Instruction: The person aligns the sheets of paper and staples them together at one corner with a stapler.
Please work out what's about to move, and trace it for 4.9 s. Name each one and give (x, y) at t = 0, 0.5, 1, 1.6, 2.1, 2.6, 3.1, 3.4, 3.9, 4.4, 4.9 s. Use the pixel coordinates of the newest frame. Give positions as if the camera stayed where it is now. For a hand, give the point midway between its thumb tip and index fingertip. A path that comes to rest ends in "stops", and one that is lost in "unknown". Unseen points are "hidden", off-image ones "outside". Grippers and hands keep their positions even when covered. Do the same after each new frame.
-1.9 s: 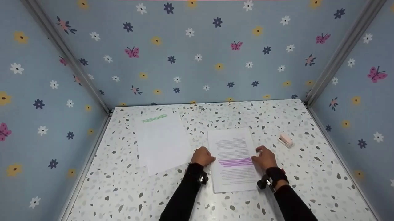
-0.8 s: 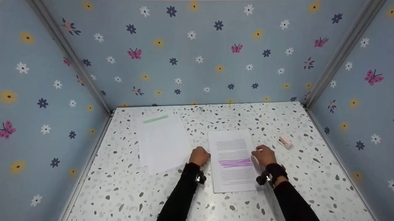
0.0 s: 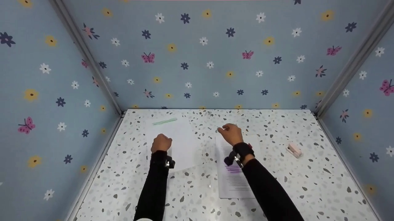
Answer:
blank white paper sheet: (176, 147) (176, 147) (176, 147) (174, 146) (173, 146) (173, 146) (173, 148) (175, 146) (180, 140) (188, 135) (198, 130)
left hand: (165, 138) (150, 145) (146, 144) (146, 144) (146, 143) (146, 145) (149, 147) (151, 145) (156, 141) (162, 136) (173, 131)
right hand: (215, 126) (196, 135) (194, 142) (193, 141) (192, 141) (189, 142) (187, 142) (191, 140) (196, 135) (205, 132) (217, 128)

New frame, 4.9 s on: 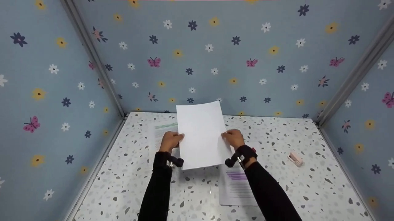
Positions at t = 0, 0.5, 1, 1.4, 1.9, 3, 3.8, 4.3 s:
blank white paper sheet: (202, 135) (218, 135) (232, 140) (239, 148) (243, 155) (245, 168) (243, 172) (242, 173)
left hand: (176, 135) (189, 133) (203, 137) (212, 143) (218, 151) (218, 162) (218, 166) (217, 167)
right hand: (220, 133) (234, 134) (248, 140) (255, 147) (260, 154) (262, 168) (260, 170) (261, 171)

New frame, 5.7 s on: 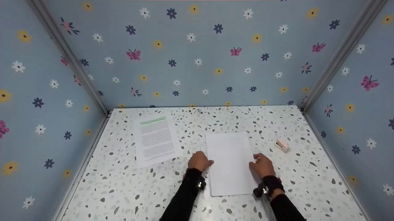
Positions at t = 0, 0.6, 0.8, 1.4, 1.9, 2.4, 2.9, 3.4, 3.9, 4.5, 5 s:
printed sheet with green highlight: (157, 140) (157, 140) (157, 140) (157, 140) (157, 140) (157, 140) (156, 140) (168, 144) (179, 149) stops
left hand: (205, 160) (203, 156) (203, 156) (202, 158) (189, 150) (167, 142) (164, 145) (175, 151) (179, 150) (153, 143) (153, 143)
right hand: (248, 157) (248, 157) (247, 157) (248, 157) (248, 152) (228, 138) (206, 135) (205, 138) (203, 138) (197, 137) (196, 139)

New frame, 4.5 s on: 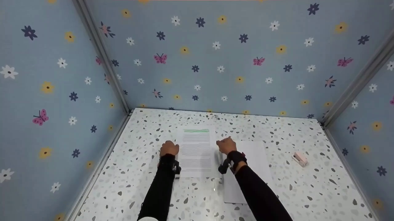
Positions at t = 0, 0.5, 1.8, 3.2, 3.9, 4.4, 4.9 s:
printed sheet with green highlight: (196, 151) (196, 151) (194, 153) (197, 144) (215, 137) (232, 143) (243, 149)
left hand: (171, 144) (171, 144) (171, 144) (175, 139) (194, 133) (210, 135) (220, 142)
right hand: (214, 142) (213, 143) (207, 147) (212, 141) (230, 134) (246, 140) (257, 146)

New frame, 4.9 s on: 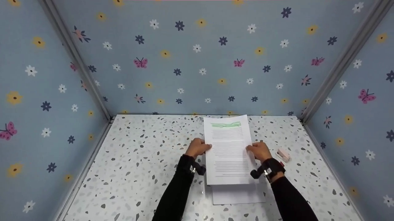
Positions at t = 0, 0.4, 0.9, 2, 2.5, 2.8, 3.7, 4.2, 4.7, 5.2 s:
printed sheet with green highlight: (229, 150) (233, 157) (235, 162) (234, 168) (234, 171) stops
left hand: (206, 144) (209, 151) (210, 157) (208, 162) stops
right hand: (242, 146) (248, 154) (250, 159) (251, 164) (252, 164) (250, 165) (248, 164) stops

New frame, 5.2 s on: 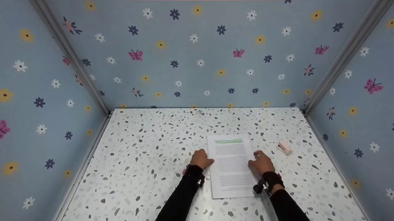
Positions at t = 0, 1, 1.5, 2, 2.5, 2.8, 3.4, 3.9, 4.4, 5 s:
printed sheet with green highlight: (233, 166) (233, 166) (233, 166) (233, 166) (233, 166) (231, 166) (231, 164) (226, 159) (215, 157) (213, 157)
left hand: (205, 158) (199, 153) (200, 154) (200, 154) (200, 155) (201, 155) (200, 156) (197, 145) (192, 140) (192, 139)
right hand: (248, 155) (251, 153) (249, 154) (248, 154) (247, 154) (246, 154) (245, 154) (240, 146) (229, 146) (226, 139)

